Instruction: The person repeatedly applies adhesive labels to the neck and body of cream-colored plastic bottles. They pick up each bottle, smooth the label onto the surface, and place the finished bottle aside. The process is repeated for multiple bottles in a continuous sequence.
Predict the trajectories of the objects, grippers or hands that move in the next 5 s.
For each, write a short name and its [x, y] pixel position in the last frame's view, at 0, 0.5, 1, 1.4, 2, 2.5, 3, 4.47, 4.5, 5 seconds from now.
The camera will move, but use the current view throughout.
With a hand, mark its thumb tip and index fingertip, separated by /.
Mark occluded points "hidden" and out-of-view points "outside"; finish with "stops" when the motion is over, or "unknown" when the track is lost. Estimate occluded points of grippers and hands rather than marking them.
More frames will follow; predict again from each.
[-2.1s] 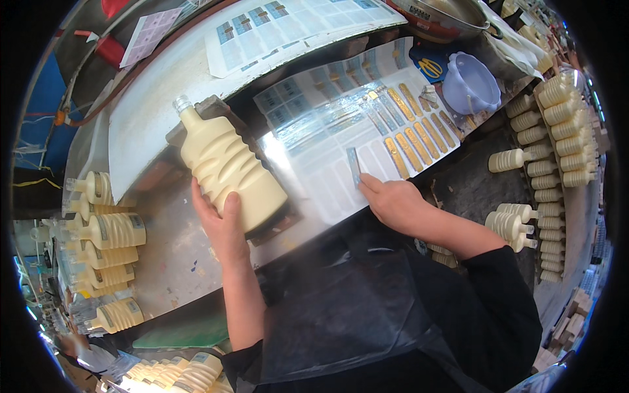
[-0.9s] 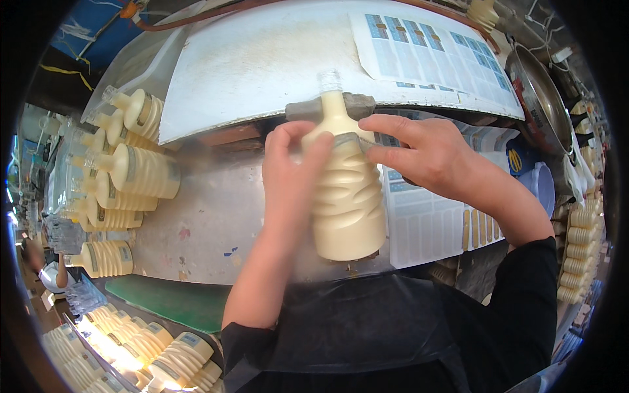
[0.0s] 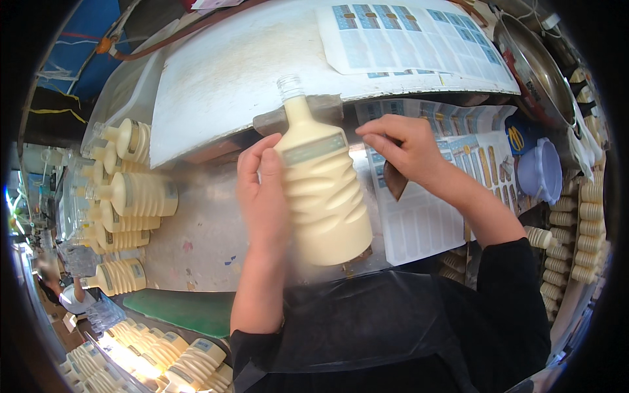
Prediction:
brown flat scraper: [395, 180] [371, 187] [375, 187] [374, 189] [392, 185] [381, 187] stops
left hand: [275, 151]/[277, 140] [288, 152]/[278, 141] [272, 154]/[279, 136] [294, 155]/[285, 137] [333, 188]/[289, 150] [289, 151]/[285, 142] [275, 152]/[282, 143] [268, 155]/[272, 146] stops
right hand: [369, 140]/[356, 129] [329, 137]/[328, 136] [332, 137]/[334, 129] [329, 142]/[336, 128] [359, 133]/[343, 146] [342, 135]/[337, 129] [338, 137]/[338, 129] [333, 142]/[326, 132] [333, 142]/[326, 132] [338, 136]/[325, 127]

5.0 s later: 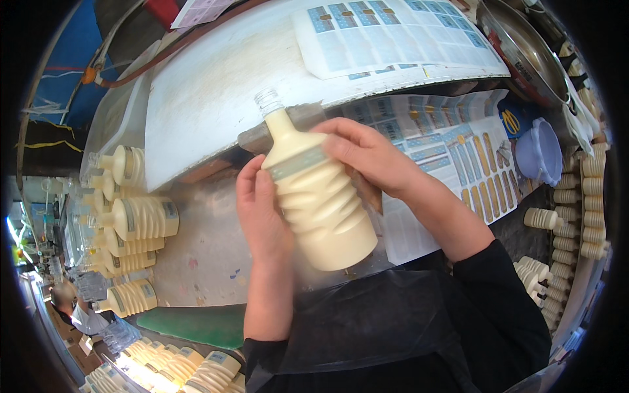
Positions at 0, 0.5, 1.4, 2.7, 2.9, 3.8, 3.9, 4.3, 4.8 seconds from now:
cream ribbed bottle: [316, 196] [316, 196] [317, 195] [317, 197] [317, 195] [319, 213] [321, 204] stops
brown flat scraper: [371, 194] [380, 211] [373, 188] [284, 119] [324, 103] [255, 127] [270, 123] [273, 120] [266, 126]
left hand: [260, 173]/[264, 158] [294, 198]/[282, 164] [267, 173]/[264, 158] [267, 168]/[266, 154] [269, 172]/[269, 157] [257, 167]/[277, 154] [268, 163]/[275, 152] [277, 163]/[280, 151] [277, 161]/[282, 149]
right hand: [325, 144]/[312, 136] [344, 153]/[323, 141] [326, 141]/[325, 133] [300, 113]/[299, 83] [335, 101]/[334, 74] [277, 143]/[256, 108] [292, 134]/[273, 101] [290, 132]/[275, 95] [283, 142]/[267, 107]

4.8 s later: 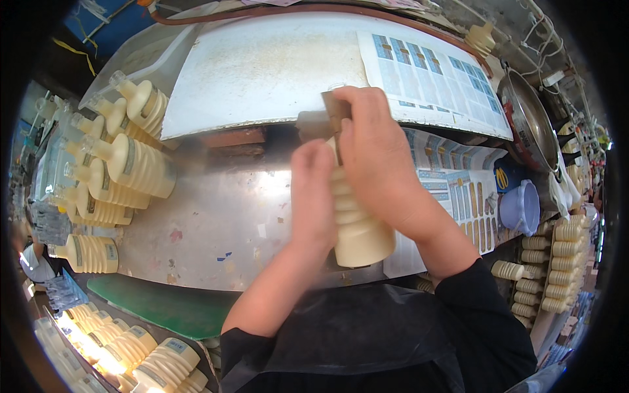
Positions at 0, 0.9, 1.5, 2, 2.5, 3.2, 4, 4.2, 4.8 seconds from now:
cream ribbed bottle: [349, 201] [351, 190] [347, 192] [347, 193] [347, 192] [345, 184] [341, 188] [340, 191] [335, 192]
blue strip label: [344, 156] [347, 155] [341, 152] [339, 153] [343, 153] [331, 153] [334, 150] [330, 154] [323, 157]
brown flat scraper: [335, 112] [383, 116] [353, 109] [354, 110] [377, 113] [344, 112] [428, 129] [450, 138] [465, 156]
blue barcode label: hidden hidden hidden hidden hidden [484, 86] [484, 86] [484, 86] [474, 93]
left hand: [324, 149]/[322, 142] [359, 207]/[312, 151] [374, 203]/[325, 159] [364, 204]/[313, 152] [357, 211]/[307, 154] [359, 205]/[311, 152] [348, 222]/[301, 170] [342, 228]/[298, 176] [337, 233]/[292, 181]
right hand: [344, 131]/[344, 96] [389, 126]/[391, 99] [367, 119]/[363, 89] [365, 115]/[361, 91] [388, 119]/[386, 92] [352, 127]/[353, 103] [435, 117]/[429, 109] [458, 109]/[457, 109] [471, 122]/[465, 116]

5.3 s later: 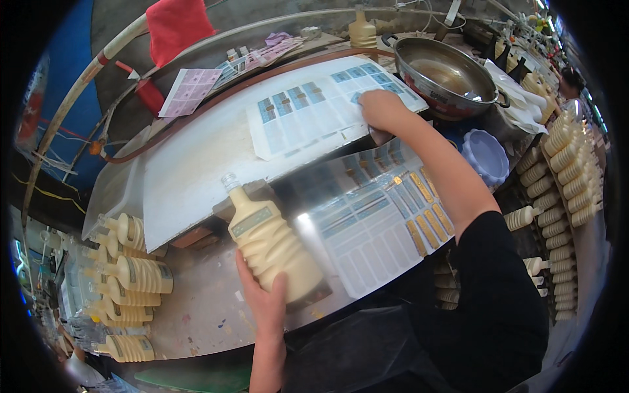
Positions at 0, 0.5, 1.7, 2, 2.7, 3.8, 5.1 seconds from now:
brown flat scraper: [379, 135] [398, 163] [339, 294] [343, 294] [338, 294] [340, 293] [296, 249]
blue barcode label: [357, 97] [370, 131] [288, 286] stops
left hand: [281, 276]/[240, 249] [268, 278]/[245, 260] [283, 281]/[251, 260] [287, 281]/[250, 260] [288, 282]/[249, 261] [293, 283]/[250, 262] [275, 273]/[247, 260]
right hand: [369, 112]/[366, 106] [381, 134]/[379, 129] [302, 271]/[310, 241] [303, 273]/[313, 242] [297, 271]/[304, 253] [304, 262]/[307, 249] [310, 253]/[299, 233]

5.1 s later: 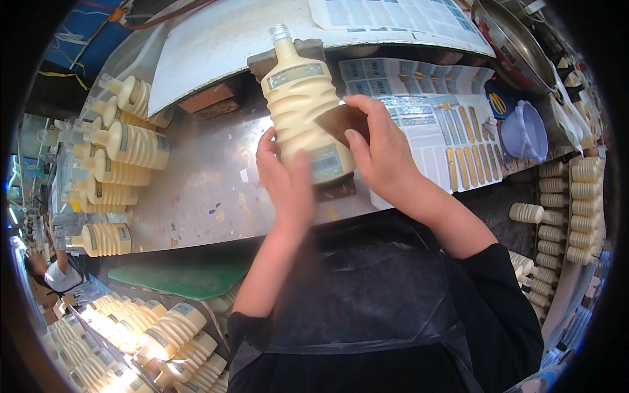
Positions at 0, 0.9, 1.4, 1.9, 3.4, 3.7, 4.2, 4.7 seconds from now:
brown flat scraper: [341, 123] hidden hidden [345, 135] [370, 89] [434, 136] [457, 170] [522, 72]
left hand: [303, 149]/[270, 131] [272, 161]/[270, 149] [271, 166]/[282, 149] [314, 175]/[278, 150] [317, 180]/[284, 148] [325, 171]/[291, 130] [307, 156]/[261, 122] [307, 167]/[263, 128]
right hand: [354, 133]/[351, 104] [318, 208]/[311, 202] [323, 201]/[320, 196] [353, 137]/[353, 118] [374, 77]/[370, 65] [429, 106]/[420, 112] [456, 121]/[457, 121] [528, 41]/[532, 39]

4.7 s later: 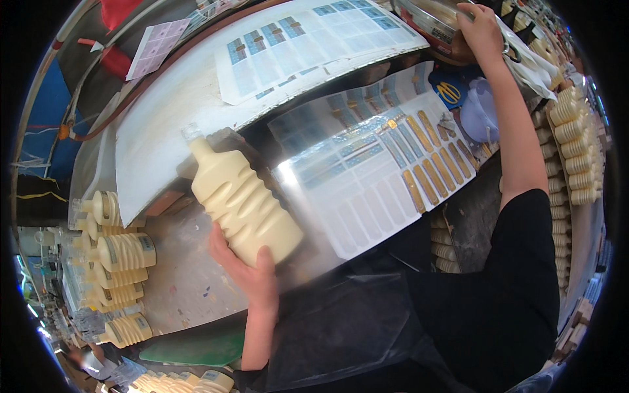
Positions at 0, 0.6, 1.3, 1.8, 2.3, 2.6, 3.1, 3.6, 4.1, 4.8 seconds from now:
cream ribbed bottle: [246, 204] [244, 206] [248, 201] [245, 206] [241, 210] [245, 209] [230, 206] [230, 206] [239, 208] [242, 206]
brown flat scraper: [462, 46] [457, 26] [448, 165] [433, 188] [439, 233] [425, 238] [393, 249] [332, 232] [283, 203] [287, 203]
gold strip label: [414, 192] [414, 192] [414, 192] [414, 192] [414, 192] [417, 196] [328, 201] [248, 211] [215, 180] [221, 180]
left hand: [263, 249]/[215, 225] [268, 254]/[219, 229] [275, 243]/[224, 218] [268, 246]/[219, 223] [249, 251]/[208, 226] [248, 248]/[207, 234] [328, 217]/[318, 204] [241, 218]/[237, 222] [203, 196]/[204, 201] [209, 182]/[202, 175]
right hand: [458, 7]/[461, 2] [435, 10]/[442, 19] [414, 136]/[419, 138] [412, 160]/[415, 159] [419, 217]/[419, 207] [426, 220]/[424, 211] [354, 200]/[330, 194] [278, 203]/[270, 191] [236, 164]/[249, 165] [232, 170]/[241, 159]

